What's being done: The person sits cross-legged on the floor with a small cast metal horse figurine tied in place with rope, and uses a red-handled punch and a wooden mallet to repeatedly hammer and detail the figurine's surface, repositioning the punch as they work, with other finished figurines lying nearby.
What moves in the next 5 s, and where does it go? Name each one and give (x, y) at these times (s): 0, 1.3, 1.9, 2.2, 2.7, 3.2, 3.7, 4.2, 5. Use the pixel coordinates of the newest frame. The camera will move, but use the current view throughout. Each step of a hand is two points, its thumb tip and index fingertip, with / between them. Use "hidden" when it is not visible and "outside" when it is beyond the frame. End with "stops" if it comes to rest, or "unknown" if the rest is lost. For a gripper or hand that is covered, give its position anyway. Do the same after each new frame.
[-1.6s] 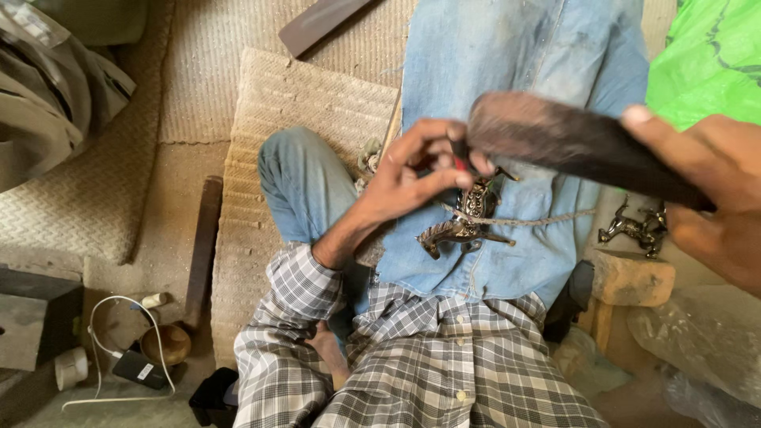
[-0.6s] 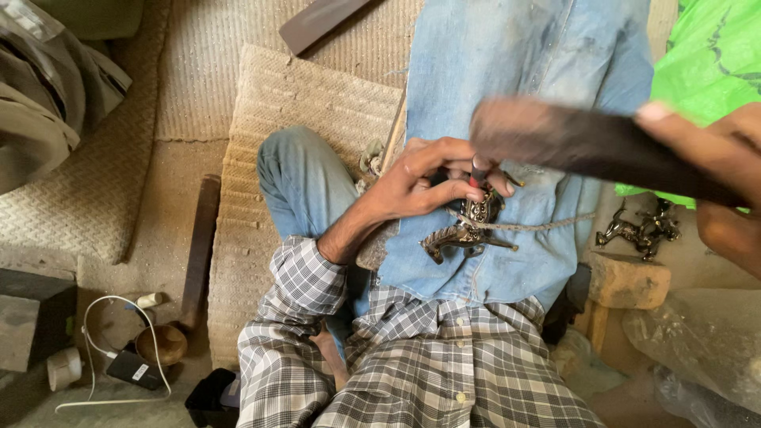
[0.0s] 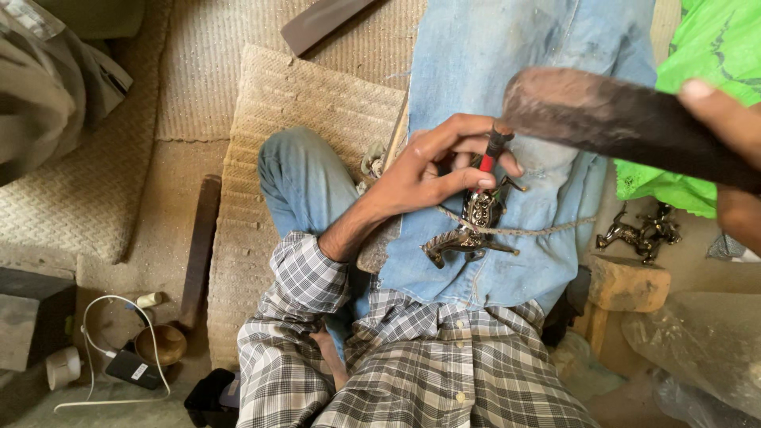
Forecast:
dark wooden mallet: (636, 125) (635, 221) (574, 246) (558, 226) (605, 212) (505, 211) (576, 188) (538, 200) (553, 197)
red-handled metal punch: (490, 158) (341, 196) (426, 188) (424, 202) (415, 207) (410, 208) (427, 199) (433, 197) (447, 202)
left hand: (489, 181)/(505, 131) (356, 207)/(335, 174) (422, 207)/(430, 165) (419, 212)/(432, 181) (410, 217)/(420, 193) (408, 214)/(417, 190) (414, 208)/(436, 180) (428, 204)/(443, 175) (447, 212)/(462, 180)
right hand: (714, 167)/(688, 97) (572, 251)/(616, 235) (522, 264)/(571, 241) (512, 256)/(557, 232) (541, 248)/(590, 227) (551, 248)/(527, 197) (575, 239)/(604, 194) (591, 239)/(573, 185) (607, 246)/(603, 179)

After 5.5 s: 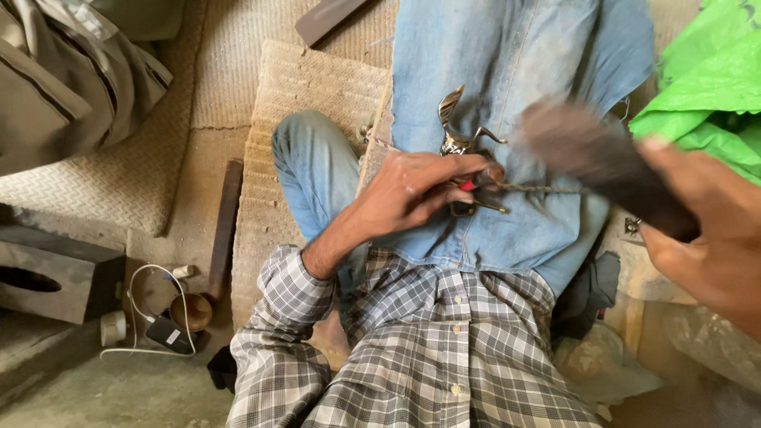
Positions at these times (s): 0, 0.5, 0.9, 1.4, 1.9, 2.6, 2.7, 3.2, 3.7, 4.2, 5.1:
dark wooden mallet: (610, 168) (595, 186) (699, 155) (658, 170) (624, 193) (647, 175) (631, 178) (648, 162) (616, 173) (608, 174) (589, 171)
red-handled metal punch: (472, 183) (475, 190) (480, 192) (489, 192) (488, 195) (487, 187) (486, 187) (482, 184) (478, 181) (473, 185) (481, 140)
left hand: (465, 197)/(483, 159) (465, 201)/(491, 171) (474, 202)/(497, 176) (480, 201)/(505, 173) (482, 206)/(507, 176) (479, 204)/(505, 167) (478, 203)/(502, 165) (474, 202)/(497, 165) (467, 199)/(494, 160) (458, 198)/(486, 165) (479, 165)/(491, 108)
right hand: (657, 227)/(638, 150) (663, 226)/(645, 156) (676, 218)/(697, 188) (676, 232)/(696, 151) (690, 234)/(697, 160) (681, 229)/(706, 143) (680, 228)/(697, 142) (672, 225)/(699, 134) (663, 221)/(672, 137) (653, 219)/(664, 137) (625, 220)/(625, 149)

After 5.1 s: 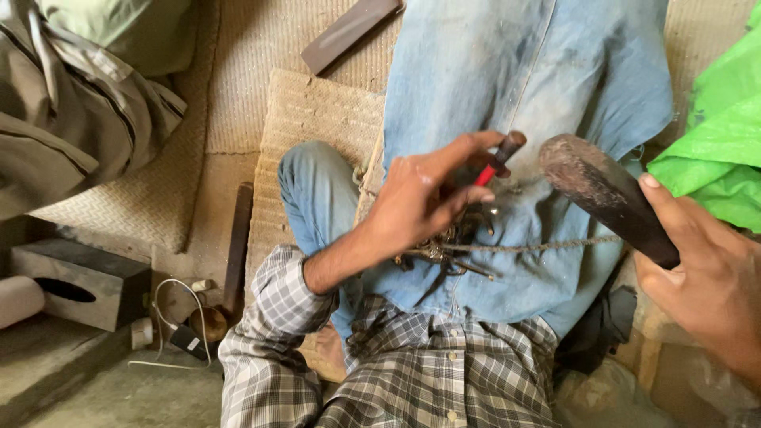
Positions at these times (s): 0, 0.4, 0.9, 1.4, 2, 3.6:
dark wooden mallet: (611, 197) (702, 152) (610, 192) (668, 171) (708, 179) hidden
red-handled metal punch: (491, 168) (486, 196) (487, 199) (494, 200) (509, 203) (542, 202)
left hand: (489, 192)/(503, 136) (481, 214)/(503, 169) (484, 218)/(505, 168) (490, 225)/(514, 170) (500, 229)/(533, 178) (536, 229)/(565, 169)
right hand: (648, 250)/(651, 179) (652, 233)/(668, 210) (665, 235)/(661, 154) (695, 246)/(695, 174) (728, 252)/(738, 170) unknown

